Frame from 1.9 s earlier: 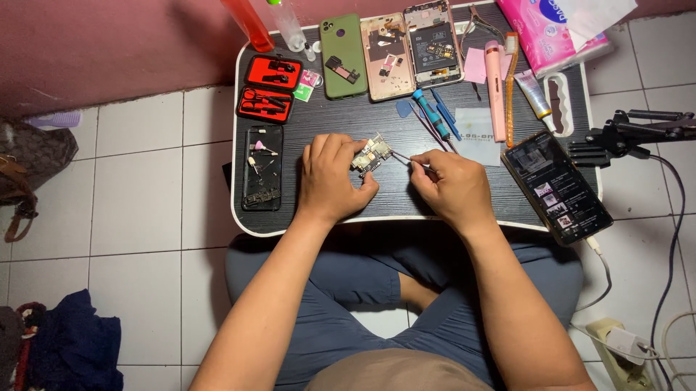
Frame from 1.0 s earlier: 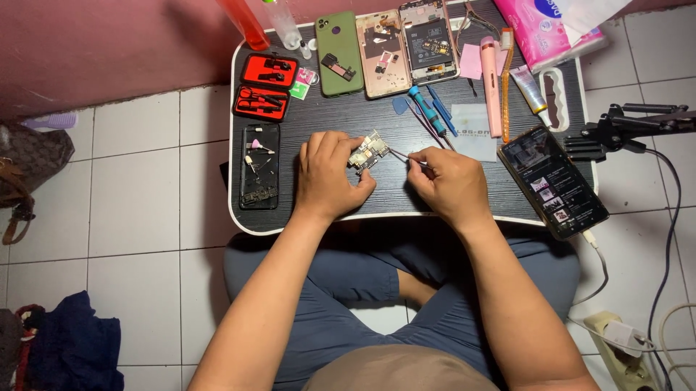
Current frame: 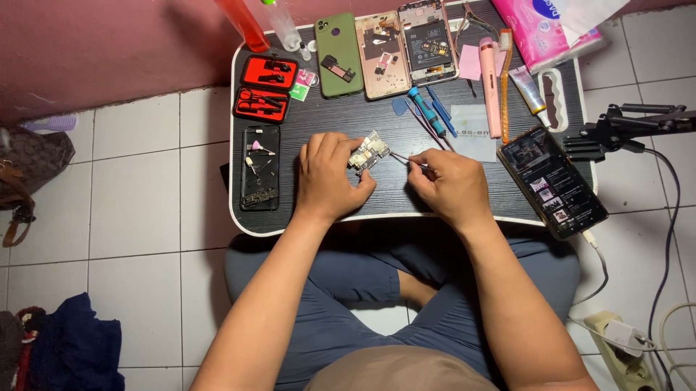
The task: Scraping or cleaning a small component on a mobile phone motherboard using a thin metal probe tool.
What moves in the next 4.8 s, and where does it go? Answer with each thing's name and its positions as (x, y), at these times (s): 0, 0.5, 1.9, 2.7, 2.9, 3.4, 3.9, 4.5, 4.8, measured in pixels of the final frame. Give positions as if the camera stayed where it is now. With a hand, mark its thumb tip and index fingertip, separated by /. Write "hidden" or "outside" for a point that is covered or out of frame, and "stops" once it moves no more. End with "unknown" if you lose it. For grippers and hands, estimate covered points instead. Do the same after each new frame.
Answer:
thin metal tweezers: (409, 161) (412, 160) (408, 177) stops
left hand: (364, 173)/(361, 142) (356, 172)/(366, 142) (373, 174)/(374, 146) (374, 176)/(373, 135) (375, 176)/(374, 139) (374, 175)/(375, 141) stops
right hand: (412, 165)/(414, 162) (418, 162)/(414, 156) (410, 183)/(412, 177) (413, 177)/(416, 173) stops

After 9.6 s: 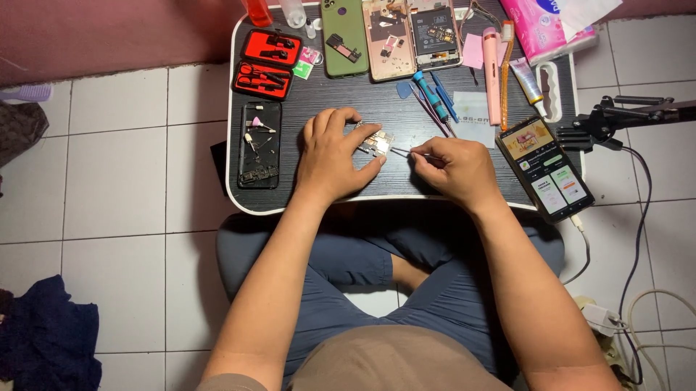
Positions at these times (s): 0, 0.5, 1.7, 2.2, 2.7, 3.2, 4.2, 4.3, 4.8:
thin metal tweezers: (411, 153) (413, 152) (482, 135) (436, 145) (408, 150) stops
right hand: (414, 157)/(418, 153) (416, 157)/(419, 153) (486, 143)/(494, 138) (440, 151)/(442, 146) (415, 157)/(414, 150) stops

